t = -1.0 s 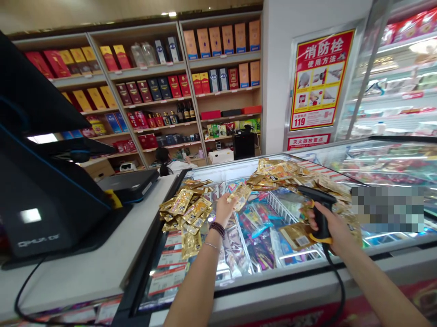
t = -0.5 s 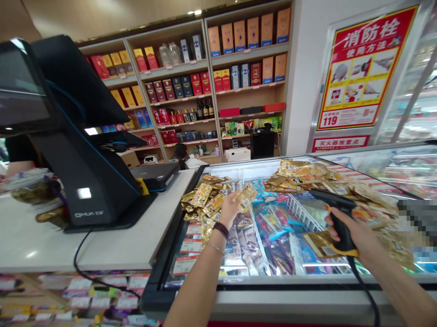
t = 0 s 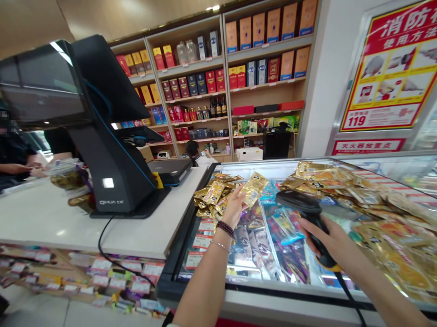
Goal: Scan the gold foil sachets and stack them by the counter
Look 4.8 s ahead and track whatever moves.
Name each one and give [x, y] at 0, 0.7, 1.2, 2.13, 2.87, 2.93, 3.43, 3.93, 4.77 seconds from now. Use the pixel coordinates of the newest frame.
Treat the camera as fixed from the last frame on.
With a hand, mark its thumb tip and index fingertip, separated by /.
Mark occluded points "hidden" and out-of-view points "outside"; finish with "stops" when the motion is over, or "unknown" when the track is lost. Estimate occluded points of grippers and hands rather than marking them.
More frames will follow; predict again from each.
black handheld barcode scanner: [309, 216] [289, 218] [287, 218] [406, 222] outside outside [387, 226] [330, 215] [296, 220]
gold foil sachet: hidden hidden hidden hidden [321, 206] [316, 203] [273, 188] [261, 189] [260, 192]
left hand: [249, 191]/[247, 184] [249, 192]/[247, 185] [248, 193]/[247, 186] [258, 197]/[256, 186] [319, 209]/[317, 204] [314, 206]/[314, 203] [270, 188]/[271, 188] [258, 191]/[260, 189] [257, 193]/[258, 192]
right hand: [298, 219]/[306, 231] [283, 229]/[290, 234] [281, 228]/[288, 232] [378, 219]/[387, 234] outside [431, 233]/outside unknown

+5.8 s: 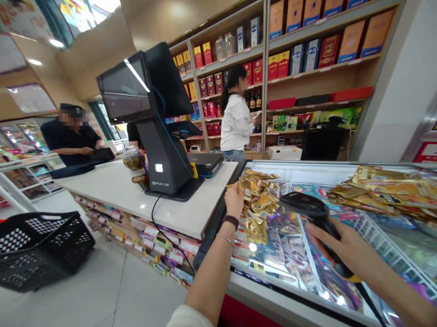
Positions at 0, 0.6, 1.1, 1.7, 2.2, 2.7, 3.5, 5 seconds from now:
black handheld barcode scanner: [315, 218] [421, 231] outside outside outside outside [374, 234] [388, 241]
gold foil sachet: hidden hidden hidden outside outside [395, 214] [308, 188] [251, 177]
left hand: [244, 189]/[243, 184] [282, 186]/[279, 176] outside outside outside/[421, 230] unknown
right hand: [304, 223]/[317, 239] [397, 227]/[403, 246] outside outside outside outside [366, 248]/[369, 252] [373, 250]/[389, 278]

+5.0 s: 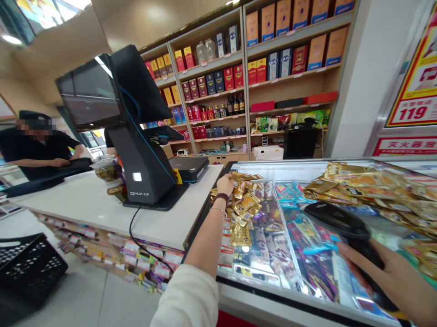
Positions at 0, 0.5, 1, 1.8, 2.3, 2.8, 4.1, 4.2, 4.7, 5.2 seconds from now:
black handheld barcode scanner: [350, 233] [357, 233] outside outside outside [353, 228] [327, 231] [325, 229] [292, 221] [290, 216]
gold foil sachet: hidden hidden hidden [362, 191] [309, 198] [286, 197] [279, 199] [277, 198] [233, 189] [232, 189]
left hand: [230, 180]/[231, 177] [235, 179]/[235, 178] [346, 191]/[347, 182] [361, 202]/[358, 201] [308, 197]/[303, 197] [285, 198]/[281, 198] [278, 199]/[275, 201] [276, 199]/[273, 200] [228, 191]/[222, 183] [222, 195]/[218, 187]
right hand: [338, 243]/[353, 267] [349, 241]/[364, 268] outside outside [423, 233]/[423, 242] [337, 231]/[345, 247] [314, 235]/[319, 246] [313, 235]/[319, 247] [279, 227]/[288, 241] [278, 222]/[284, 236]

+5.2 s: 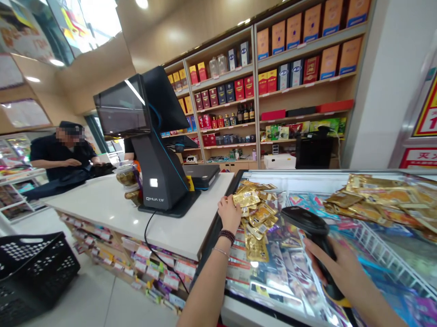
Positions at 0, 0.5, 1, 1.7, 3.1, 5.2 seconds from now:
black handheld barcode scanner: [315, 233] [423, 249] outside outside [397, 260] [350, 238]
gold foil sachet: hidden hidden hidden hidden [333, 216] [242, 197]
left hand: [236, 204]/[232, 196] [316, 208]/[313, 194] outside unknown
right hand: [302, 238]/[309, 254] [400, 245]/[402, 260] outside outside [390, 276]/[397, 282] [336, 242]/[346, 264]

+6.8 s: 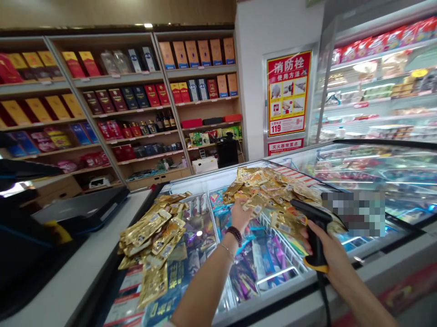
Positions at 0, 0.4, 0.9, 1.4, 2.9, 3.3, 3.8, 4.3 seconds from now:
black handheld barcode scanner: [315, 224] [256, 239] [225, 249] [223, 254] hidden [280, 224] [343, 228] [338, 237]
gold foil sachet: hidden [219, 213] [196, 213] [196, 216] [151, 210] hidden hidden hidden
right hand: [305, 221]/[305, 223] [246, 247]/[255, 256] [215, 270]/[226, 268] [214, 276]/[224, 278] unknown

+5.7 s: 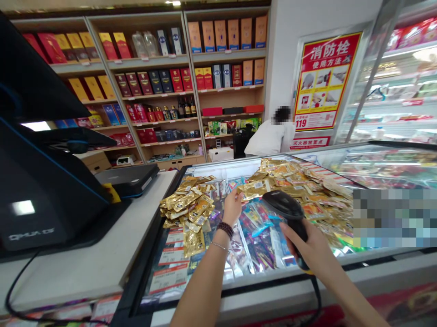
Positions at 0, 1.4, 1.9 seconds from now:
gold foil sachet: [255, 189] [215, 185] [181, 192]
left hand: [242, 194]/[246, 190] [208, 191]/[211, 189] [175, 195]/[170, 188]

